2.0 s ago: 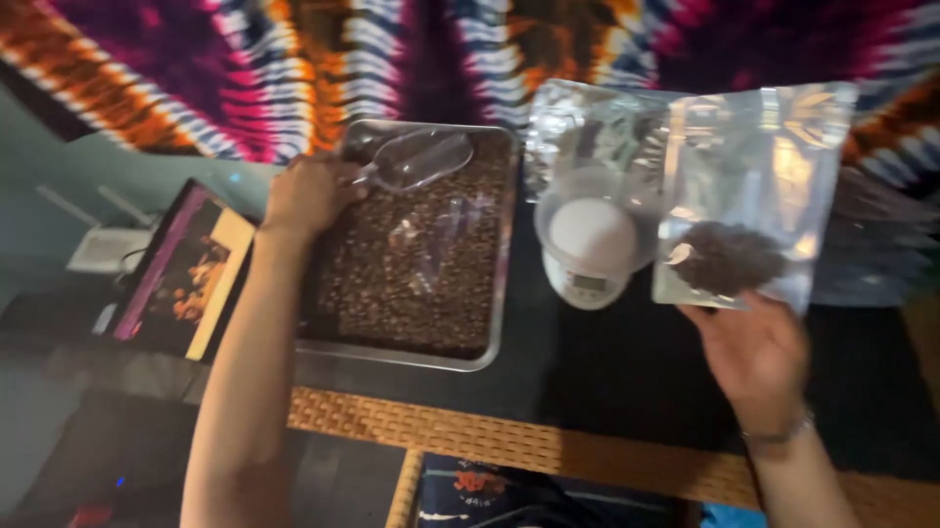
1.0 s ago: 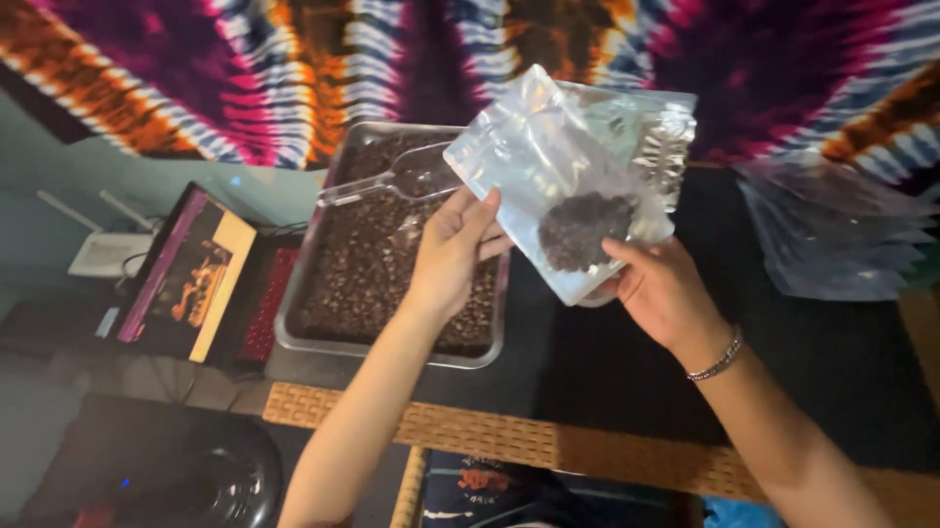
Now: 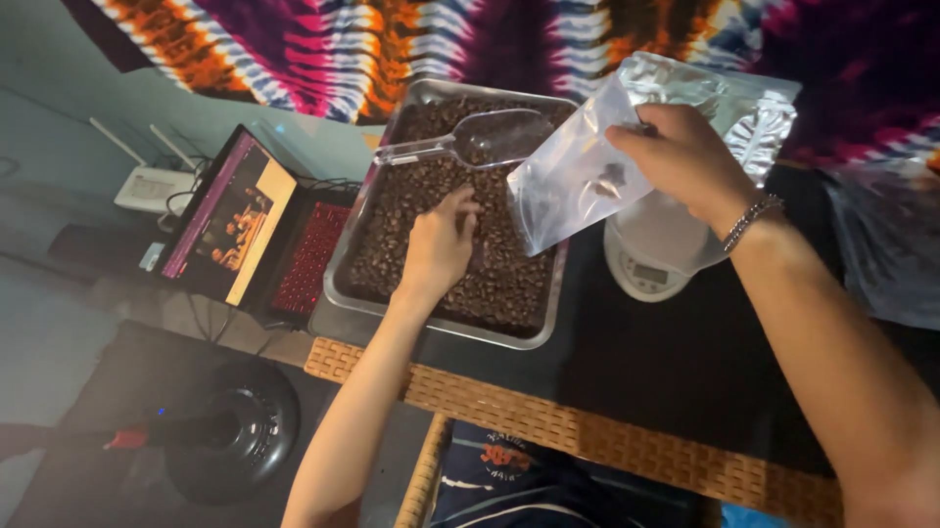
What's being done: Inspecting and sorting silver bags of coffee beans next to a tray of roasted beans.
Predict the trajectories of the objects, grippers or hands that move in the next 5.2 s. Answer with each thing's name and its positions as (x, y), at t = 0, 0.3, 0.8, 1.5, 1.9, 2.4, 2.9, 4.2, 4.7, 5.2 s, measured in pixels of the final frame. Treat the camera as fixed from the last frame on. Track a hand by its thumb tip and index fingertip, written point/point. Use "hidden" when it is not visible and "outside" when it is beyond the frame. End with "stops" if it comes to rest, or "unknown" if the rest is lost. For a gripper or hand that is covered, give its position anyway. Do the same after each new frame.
silver zip pouch with clear front: (580, 169) (548, 152) (517, 157) (589, 144) (587, 168) (613, 290) (648, 272) (790, 385) (909, 453) (909, 464)
left hand: (468, 218)/(470, 187) (485, 207)/(472, 155) (516, 198)/(481, 159) (504, 163)/(497, 137) (525, 163)/(512, 152) (580, 224)/(574, 207) (604, 211)/(589, 205) (740, 289)/(724, 301) (840, 380)/(830, 328) (819, 331)/(834, 330)
right hand: (612, 130)/(636, 157) (580, 97)/(615, 126) (512, 121)/(520, 108) (675, 122)/(672, 121) (660, 143)/(667, 140) (601, 202)/(609, 166) (679, 204)/(691, 228) (827, 305)/(824, 312) outside outside

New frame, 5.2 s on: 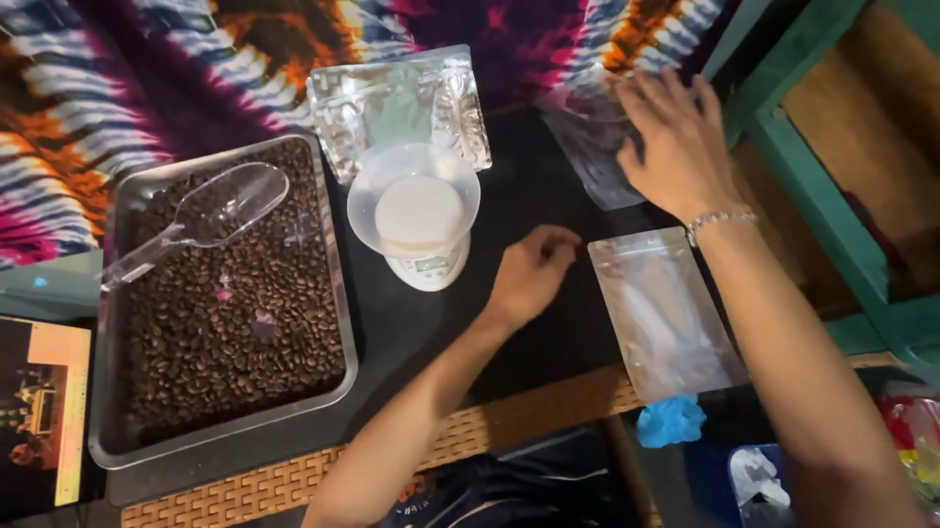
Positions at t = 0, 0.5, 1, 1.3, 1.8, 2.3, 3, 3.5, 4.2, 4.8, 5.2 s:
silver zip pouch with clear front: (599, 109) (612, 125) (603, 216) (530, 272) (437, 299) (466, 304) (456, 300) (446, 303) (470, 287) (445, 292) (396, 270)
left hand: (565, 250)/(578, 242) (579, 131)/(571, 152) (593, 245)/(577, 232) (499, 251)/(488, 249) (400, 291)/(349, 255) (414, 299)/(432, 342) (430, 305)/(432, 330) (399, 326)/(358, 364) (411, 274)/(421, 246) (347, 270)/(442, 249) (239, 261)/(385, 230)
right hand: (627, 140)/(620, 84) (614, 179)/(604, 184) (659, 204)/(693, 176) (557, 233)/(558, 217) (458, 260)/(461, 266) (444, 320)/(457, 318) (425, 306)/(467, 333) (489, 292)/(525, 307) (502, 223)/(476, 262) (420, 161)/(415, 146) (453, 309)/(496, 240)

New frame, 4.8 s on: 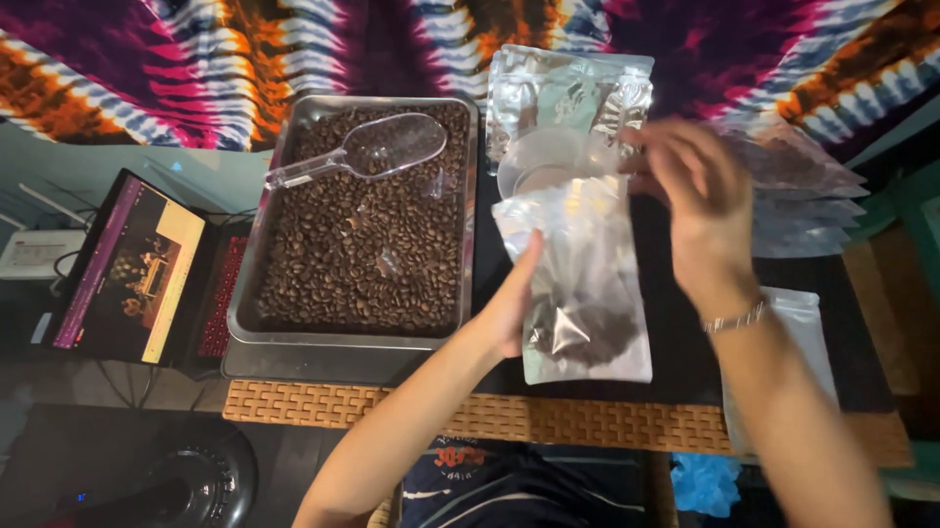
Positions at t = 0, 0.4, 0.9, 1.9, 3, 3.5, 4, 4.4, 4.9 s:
silver zip pouch with clear front: (580, 282) (530, 244) (499, 241) (397, 217) (387, 192) (435, 253) (543, 333) (563, 334) (572, 343)
left hand: (532, 229)/(596, 240) (444, 192)/(548, 207) (496, 224)/(545, 215) (425, 203)/(481, 202) (458, 212)/(511, 222) (421, 221)/(445, 204) (549, 257)/(547, 254) (563, 265)/(558, 273) (563, 267)/(565, 287)
right hand: (649, 149)/(640, 135) (606, 297)/(652, 247) (613, 245)/(611, 222) (508, 148)/(529, 130) (500, 122)/(482, 97) (584, 264)/(570, 242) (595, 266)/(601, 275) (567, 266)/(575, 274) (606, 277)/(609, 289)

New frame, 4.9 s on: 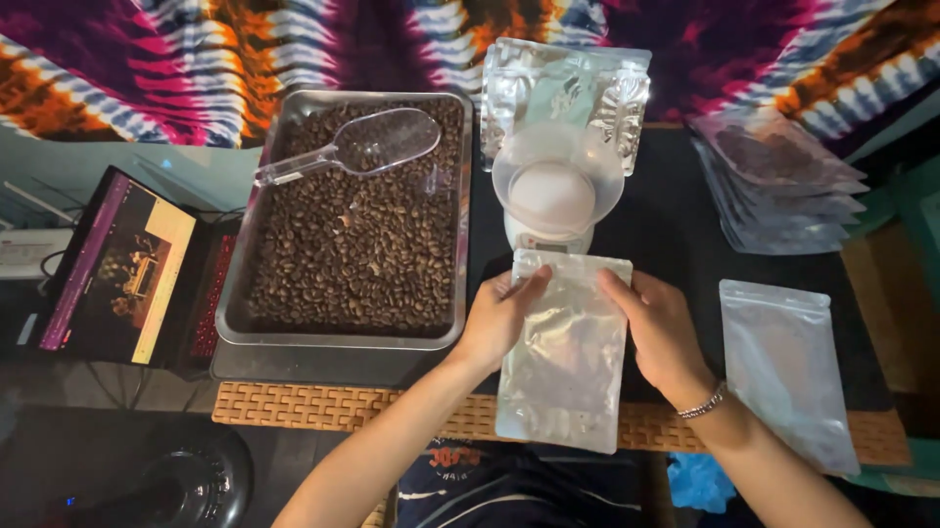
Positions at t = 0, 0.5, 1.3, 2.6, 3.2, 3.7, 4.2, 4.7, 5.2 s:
silver zip pouch with clear front: (564, 349) (609, 379) (824, 387) stops
silver zip pouch with clear front: (775, 153) (775, 153) (775, 153) (775, 153) (775, 153) (775, 153) (768, 145) (677, 209) (560, 330)
white kitchen scale with bowl: (555, 194) (555, 194) (555, 201) (569, 216) stops
left hand: (557, 266)/(559, 287) (575, 284)/(580, 305) (501, 196)/(479, 191) (522, 213)/(515, 207) (495, 208)/(503, 203) (487, 228)/(502, 212) (497, 236)/(467, 202) (488, 220)/(509, 184) (493, 283)/(469, 269)
right hand: (600, 276)/(604, 289) (633, 288)/(641, 315) (742, 260)/(746, 238) (640, 205)/(619, 202) (671, 217)/(652, 199) (772, 123)/(850, 88) (745, 170)/(754, 162) (754, 215)/(753, 217) (621, 303)/(625, 290)

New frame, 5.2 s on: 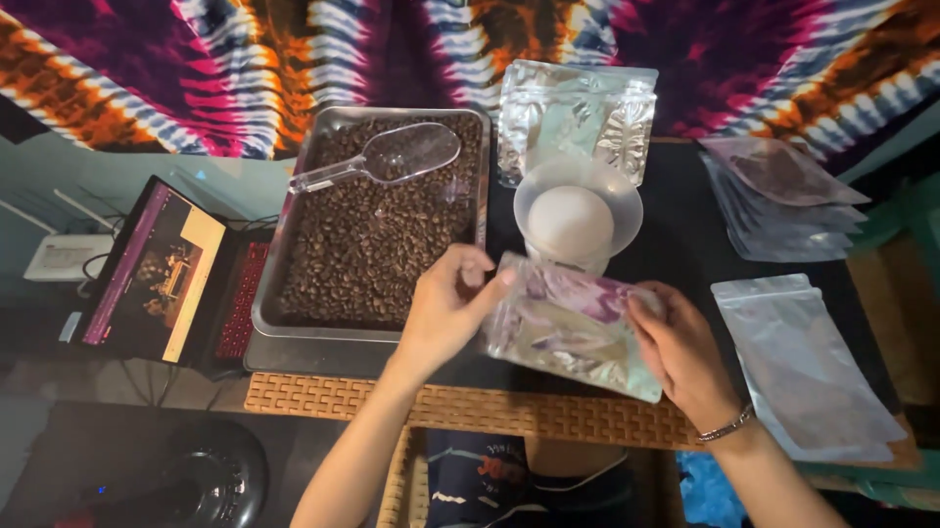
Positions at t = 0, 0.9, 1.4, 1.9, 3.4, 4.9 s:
silver zip pouch with clear front: (573, 326) (564, 322) (594, 327) (577, 327) (610, 303) (531, 242)
left hand: (510, 280)/(488, 268) (598, 308)/(600, 306) (598, 281)/(595, 318) (592, 293)/(591, 319) (597, 315)/(586, 247) (466, 204)/(550, 195)
right hand: (630, 304)/(634, 292) (603, 278)/(591, 286) (618, 302)/(619, 319) (581, 295)/(605, 323) (677, 300)/(651, 312) (588, 294)/(595, 265)

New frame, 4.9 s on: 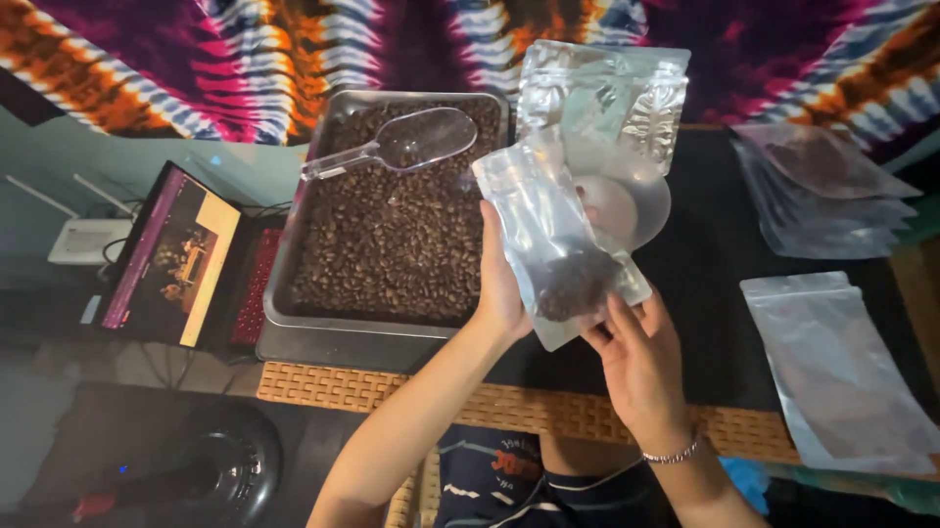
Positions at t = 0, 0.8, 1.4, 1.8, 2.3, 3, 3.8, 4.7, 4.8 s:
silver zip pouch with clear front: (555, 238) (557, 200) (528, 174) (522, 155) (527, 147) (540, 198) (509, 158) (560, 274) (574, 284)
left hand: (484, 195)/(572, 186) (510, 217)/(537, 198) (482, 209)/(507, 187) (506, 209)/(533, 207) (486, 205)/(546, 213) (466, 208)/(485, 194) (472, 202)/(497, 195) (522, 207)/(535, 202) (553, 218)/(552, 216)
right hand: (611, 291)/(618, 260) (640, 192)/(656, 160) (582, 127)/(571, 119) (563, 107)/(541, 90) (569, 88)/(563, 71) (626, 180)/(643, 127) (538, 98)/(525, 103) (649, 208)/(628, 224) (626, 230)/(630, 232)

